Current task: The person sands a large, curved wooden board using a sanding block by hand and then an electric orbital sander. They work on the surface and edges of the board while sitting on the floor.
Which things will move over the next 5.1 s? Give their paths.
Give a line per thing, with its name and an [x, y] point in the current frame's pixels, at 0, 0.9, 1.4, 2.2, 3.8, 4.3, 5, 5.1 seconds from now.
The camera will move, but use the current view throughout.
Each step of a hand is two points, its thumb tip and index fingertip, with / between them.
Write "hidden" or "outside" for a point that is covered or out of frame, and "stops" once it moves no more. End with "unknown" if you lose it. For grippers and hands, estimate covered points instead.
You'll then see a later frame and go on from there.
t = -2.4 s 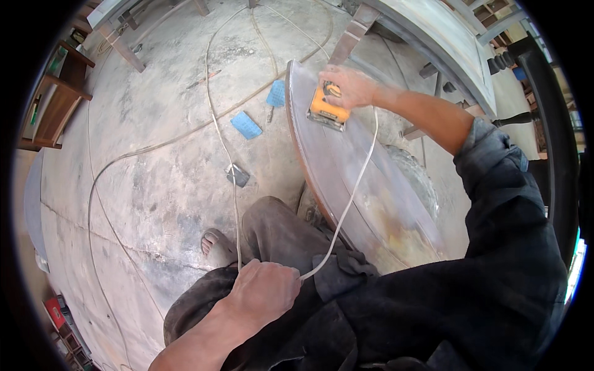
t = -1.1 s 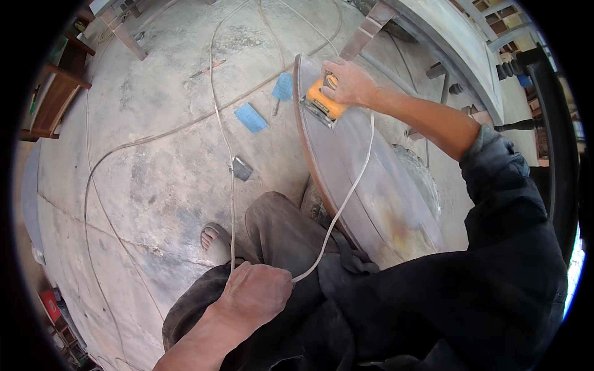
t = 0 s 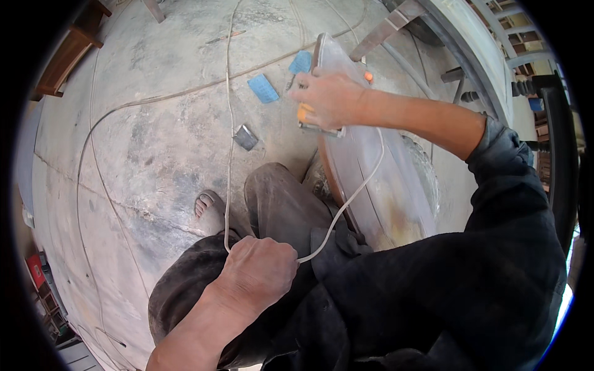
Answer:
orange electric sander: [314, 117] [396, 238] [408, 238] [408, 234] [418, 291] [399, 267] [426, 290] [428, 289]
white power cord: [328, 236] [328, 233] [302, 264] [331, 225] [377, 283] [372, 302] [391, 290] [392, 291]
left hand: [288, 260]/[278, 269] [286, 179]/[289, 166] [357, 140]/[371, 121] [344, 123]/[361, 109] [390, 165]/[403, 156] [380, 157]/[396, 150] [413, 224]/[426, 218] [413, 223]/[427, 217]
right hand: [312, 113]/[305, 97] [397, 245]/[408, 231] [410, 244]/[423, 234] [412, 233]/[424, 227] [424, 292]/[428, 295] [397, 251]/[411, 251] [432, 296]/[432, 301] [434, 295]/[434, 300]

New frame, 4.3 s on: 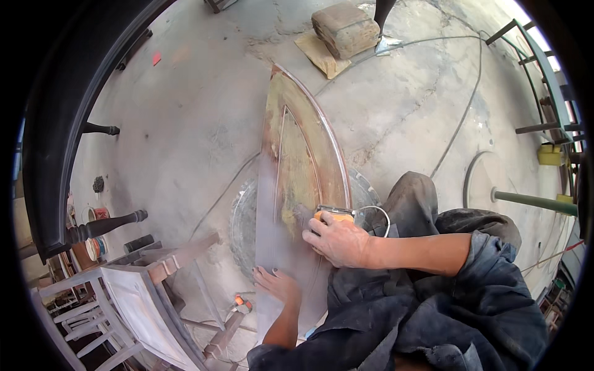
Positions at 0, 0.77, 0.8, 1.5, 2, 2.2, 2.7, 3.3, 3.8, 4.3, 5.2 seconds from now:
orange electric sander: [333, 219] [308, 100] [307, 99] [312, 150] [310, 209] [292, 247] [281, 271] [258, 261] [251, 203] [261, 243] [269, 250]
white power cord: [384, 214] [353, 163] [353, 161] [361, 198] [347, 264] [335, 284] [337, 284] [316, 275] [301, 255] [314, 272] [320, 275]
left hand: [275, 270]/[258, 266] [279, 195]/[259, 186] [278, 197]/[258, 188] [275, 192]/[256, 184] [287, 220]/[272, 210] [295, 251]/[273, 244] [279, 274]/[261, 270] [256, 264]/[240, 258] [247, 197]/[230, 192] [259, 244]/[244, 235] [267, 254]/[252, 245]
right hand: [324, 246]/[311, 233] [308, 87]/[310, 69] [305, 88]/[307, 69] [314, 151]/[311, 132] [292, 243]/[289, 201] [363, 278]/[338, 247] [427, 248]/[411, 225] [428, 238]/[414, 214] [428, 232]/[416, 207] [426, 233]/[411, 210] [430, 223]/[414, 197]

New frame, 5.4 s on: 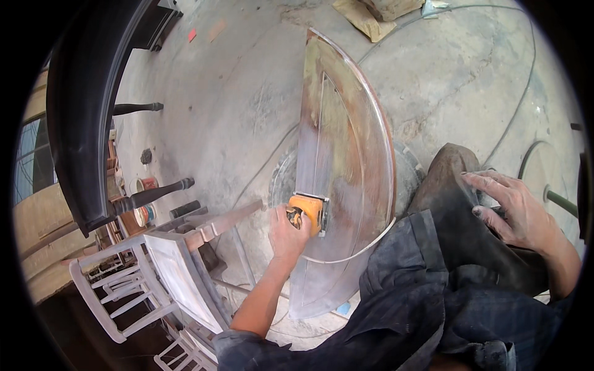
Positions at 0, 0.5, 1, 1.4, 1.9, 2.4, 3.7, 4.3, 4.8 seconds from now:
orange electric sander: [306, 213] [311, 167] [306, 207] [311, 150] [317, 223] [320, 160] [325, 244] [331, 211] [339, 227]
white power cord: [356, 254] [346, 228] [357, 249] [345, 217] [365, 259] [352, 226] [374, 254] [374, 251] [380, 257]
left hand: [304, 217]/[289, 208] [305, 164]/[289, 154] [302, 209]/[288, 200] [305, 142]/[288, 135] [314, 228]/[299, 221] [315, 155]/[300, 147] [324, 251]/[310, 241] [328, 216]/[313, 205] [338, 235]/[324, 223]
right hand: [483, 214]/[469, 177] [476, 207]/[462, 166] [494, 197]/[481, 161] [483, 190]/[470, 153] [496, 186]/[483, 151] [485, 184]/[470, 148] [497, 182]/[484, 147] [490, 178]/[475, 148] [489, 175]/[474, 143]

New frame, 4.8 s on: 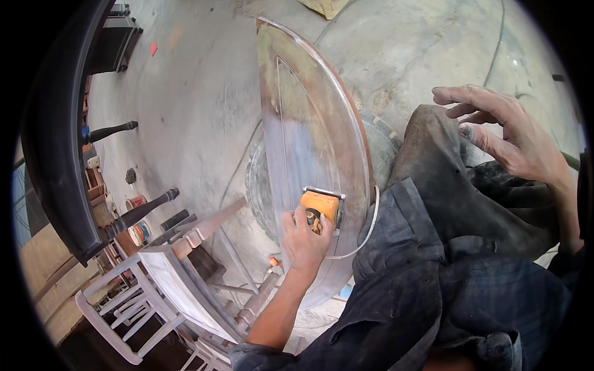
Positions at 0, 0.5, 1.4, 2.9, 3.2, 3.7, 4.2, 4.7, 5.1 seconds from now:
orange electric sander: [320, 211] [318, 195] [296, 185] [343, 219] [342, 164] [351, 214] [345, 143] [355, 205] [337, 122]
white power cord: [368, 236] [367, 232] [346, 228] [379, 230] [380, 220] [385, 229] [382, 210] [388, 227] [375, 197]
left hand: [321, 218]/[304, 208] [318, 202]/[301, 193] [292, 188]/[275, 181] [346, 227]/[333, 218] [343, 171]/[330, 158] [354, 225]/[342, 215] [345, 144]/[331, 131] [360, 217]/[348, 206] [334, 117]/[319, 108]
right hand: [469, 129]/[445, 96] [477, 136]/[455, 101] [471, 137]/[452, 95] [488, 134]/[472, 98] [490, 129]/[471, 94] [488, 127]/[467, 94] [490, 122]/[469, 86] [487, 125]/[468, 92] [494, 125]/[471, 91]

